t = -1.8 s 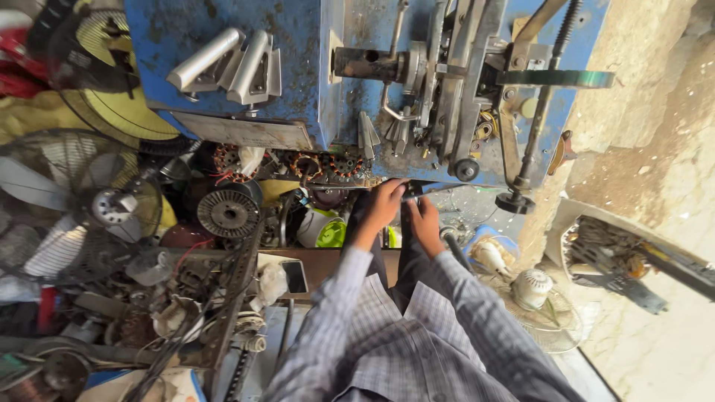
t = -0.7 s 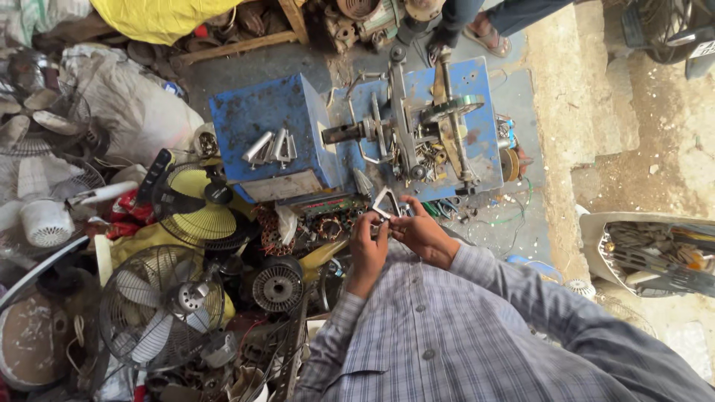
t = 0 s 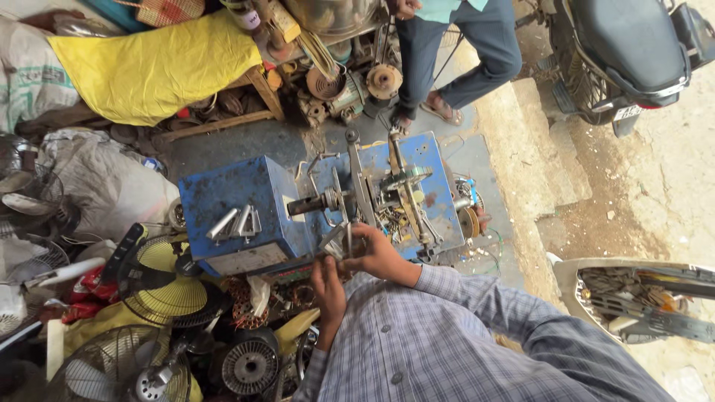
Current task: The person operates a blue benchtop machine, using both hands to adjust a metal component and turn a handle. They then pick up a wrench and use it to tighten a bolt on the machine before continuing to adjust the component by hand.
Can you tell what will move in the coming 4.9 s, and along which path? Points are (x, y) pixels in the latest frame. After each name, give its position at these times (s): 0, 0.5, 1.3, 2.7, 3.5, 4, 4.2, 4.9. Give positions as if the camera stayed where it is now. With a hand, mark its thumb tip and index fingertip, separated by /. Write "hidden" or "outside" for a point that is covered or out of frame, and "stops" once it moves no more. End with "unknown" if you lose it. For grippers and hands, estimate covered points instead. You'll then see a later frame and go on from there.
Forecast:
triangular aluminium coil former: (335, 242) (339, 237) (350, 233) (366, 216) (331, 230) stops
left hand: (328, 258)/(334, 253) (324, 247)/(336, 255) (293, 225)/(325, 221) (343, 238)/(361, 246) (302, 225)/(322, 227) (300, 231)/(320, 225) (301, 235)/(318, 226) (298, 221)/(314, 227)
right hand: (344, 264)/(341, 242) (344, 256)/(342, 239) (351, 247)/(352, 244) (375, 221)/(374, 209) (360, 235)/(360, 222) (350, 248)/(353, 232) stops

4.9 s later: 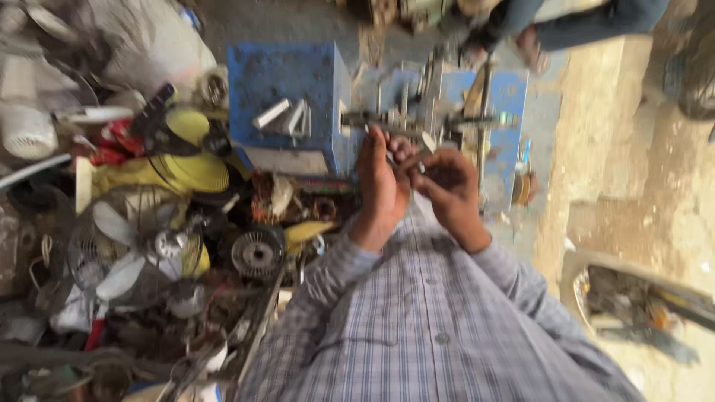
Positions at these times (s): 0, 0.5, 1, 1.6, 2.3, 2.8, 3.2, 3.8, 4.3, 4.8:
triangular aluminium coil former: (407, 151) (422, 149) (418, 154) (433, 157) (421, 161) (388, 176) (403, 173) (402, 159) (406, 154) (405, 147)
left hand: (371, 133)/(385, 145) (390, 137)/(404, 148) (394, 127)/(400, 139) (413, 184)/(417, 181) (397, 174)/(406, 175) (377, 178)/(378, 185) (398, 168)/(398, 166) (396, 152)/(393, 146) (391, 151)/(393, 150) (389, 147)/(391, 140)
right hand: (415, 182)/(425, 166) (428, 174)/(444, 168) (457, 176)/(451, 165) (439, 164)/(434, 157) (425, 172)/(425, 168) (440, 159)/(440, 150) (430, 161)/(429, 153) (428, 157)/(430, 154) (431, 141)/(433, 137) (428, 130)/(430, 134)

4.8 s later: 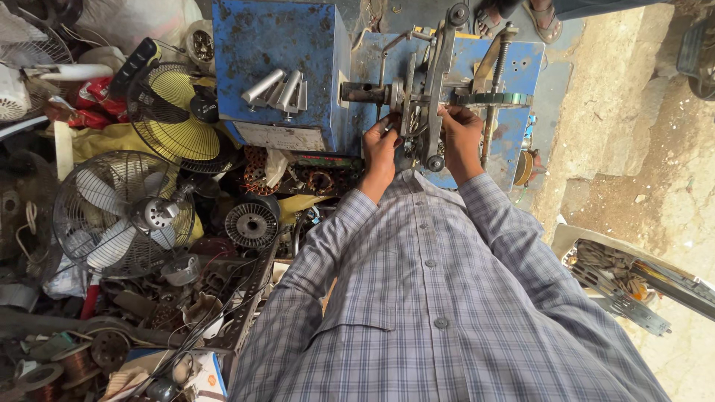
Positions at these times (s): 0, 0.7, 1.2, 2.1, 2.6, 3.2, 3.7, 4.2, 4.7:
triangular aluminium coil former: hidden hidden hidden hidden hidden (365, 147) (415, 146) (493, 93) (500, 81)
left hand: (397, 124)/(399, 117) (396, 121)/(399, 117) (393, 120)/(394, 118) (395, 120)/(399, 116) (394, 120)/(398, 116) (377, 153)/(359, 137) (397, 144)/(396, 137) (429, 131)/(424, 125) (425, 100)/(438, 107)
right hand: (440, 107)/(442, 111) (439, 105)/(442, 111) (437, 105)/(440, 111) (437, 107)/(439, 111) (439, 106)/(441, 111) (456, 143)/(455, 128) (423, 166)/(422, 142) (464, 120)/(463, 112) (466, 108)/(471, 89)

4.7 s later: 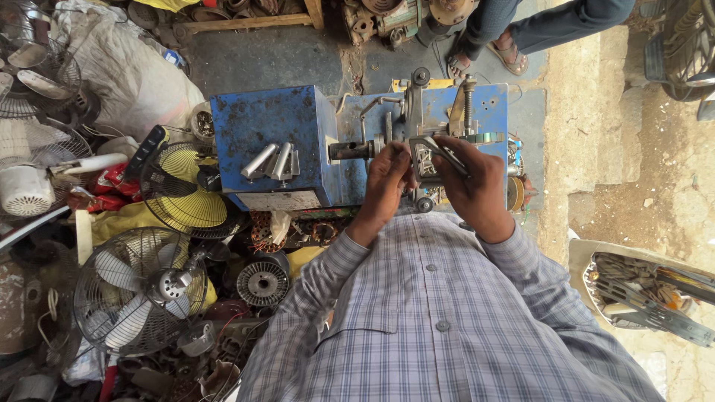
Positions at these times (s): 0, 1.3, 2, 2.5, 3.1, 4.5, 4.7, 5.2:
triangular aluminium coil former: (433, 159) (428, 151) (395, 112) (393, 91) (402, 106) (404, 123) (402, 121) (400, 118)
left hand: (401, 150)/(414, 153) (395, 143)/(407, 143) (377, 105)/(378, 118) (379, 90)/(376, 96) (389, 97)/(386, 107) (391, 125)/(386, 119) stops
right hand: (436, 155)/(437, 138) (447, 148)/(448, 134) (433, 132)/(446, 101) (429, 110)/(437, 92) (415, 114)/(434, 83) (477, 161)/(482, 166) (478, 159)/(477, 165) (478, 156)/(470, 163)

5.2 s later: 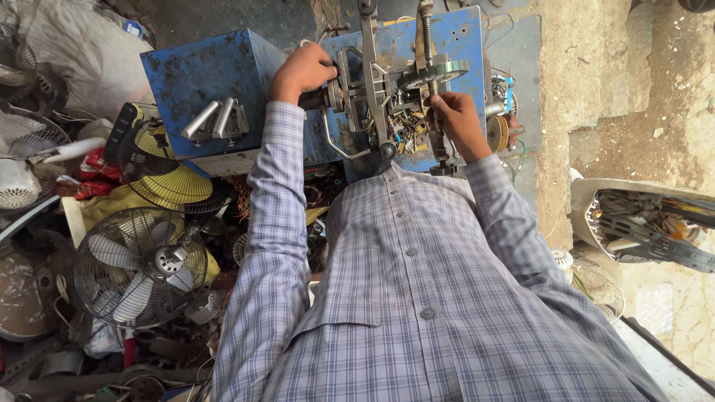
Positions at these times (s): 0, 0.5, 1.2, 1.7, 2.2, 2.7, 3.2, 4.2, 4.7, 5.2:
green wheel with threaded rod: (432, 75) (433, 72) (431, 73) (433, 73) (434, 71) (424, 72) (433, 74) (401, 74) stops
left hand: (336, 72)/(331, 69) (336, 70)/(330, 56) (359, 99)/(355, 98) (353, 96)/(354, 95) (347, 98)/(353, 97) (343, 97)/(352, 80) (356, 88)/(355, 85) (352, 97)/(352, 98) (354, 97)/(353, 94) (356, 94)/(357, 87)
right hand: (434, 97)/(428, 106) (441, 95)/(432, 106) (472, 63)/(450, 59) (473, 61)/(448, 57) (474, 59)/(448, 53) (459, 58)/(444, 61) (445, 79)/(444, 63) (411, 69)/(400, 67) stops

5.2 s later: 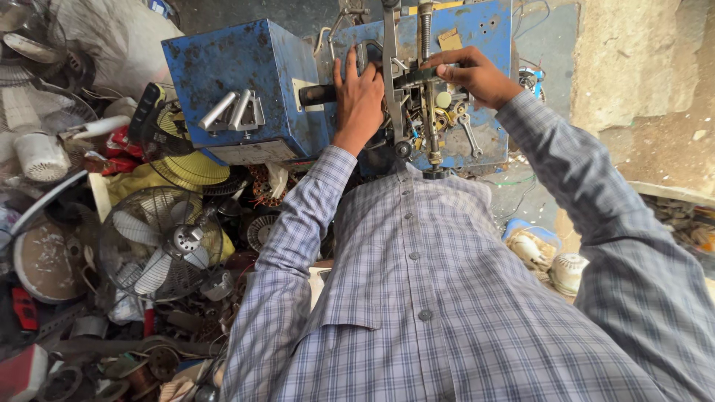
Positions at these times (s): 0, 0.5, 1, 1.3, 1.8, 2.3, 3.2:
left hand: (374, 94)/(376, 86) (364, 97)/(364, 92) (364, 97)/(363, 95) (369, 95)/(366, 92) (368, 85)/(368, 83) (374, 90)/(370, 84) (377, 100)/(372, 95)
right hand: (436, 72)/(425, 72) (446, 63)/(431, 64) (449, 17)/(435, 42) (454, 18)/(439, 42) (454, 113)/(437, 110) (533, 39)/(492, 62) (455, 20)/(438, 49)

